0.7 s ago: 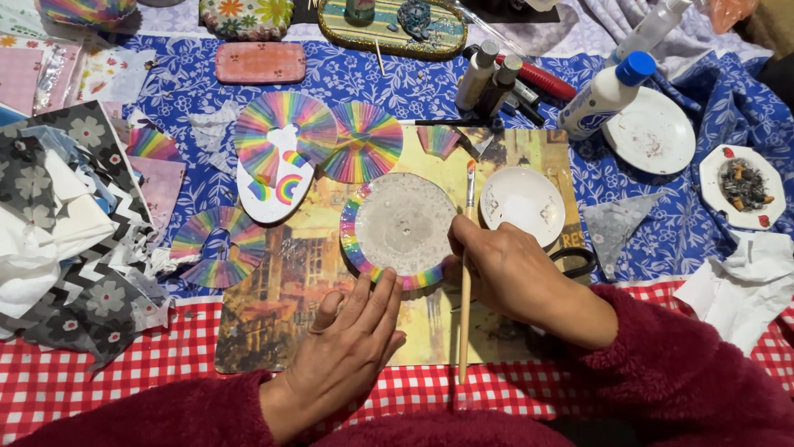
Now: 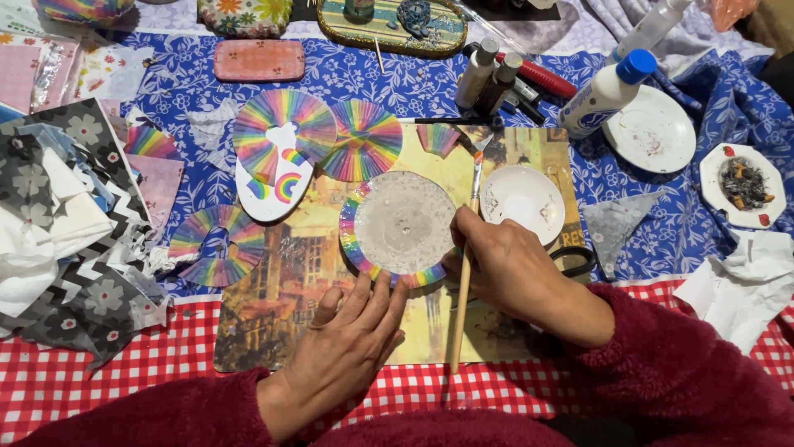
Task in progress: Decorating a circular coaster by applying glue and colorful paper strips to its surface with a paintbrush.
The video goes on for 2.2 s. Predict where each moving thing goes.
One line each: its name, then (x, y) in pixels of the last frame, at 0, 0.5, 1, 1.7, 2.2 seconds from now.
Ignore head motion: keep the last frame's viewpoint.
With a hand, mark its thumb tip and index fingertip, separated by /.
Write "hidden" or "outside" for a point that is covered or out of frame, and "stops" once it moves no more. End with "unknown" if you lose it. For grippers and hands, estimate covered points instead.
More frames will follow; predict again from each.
wooden-handled paintbrush: (466, 262) (467, 260) (479, 255) (493, 231) (498, 245)
left hand: (399, 331)/(397, 281) (400, 334)/(400, 280) (450, 348)/(449, 283) (431, 335)/(448, 299) (419, 334)/(445, 302)
right hand: (447, 265)/(462, 239) (446, 261)/(464, 237) (452, 256)/(473, 231) (455, 228)/(488, 211) (464, 248)/(488, 227)

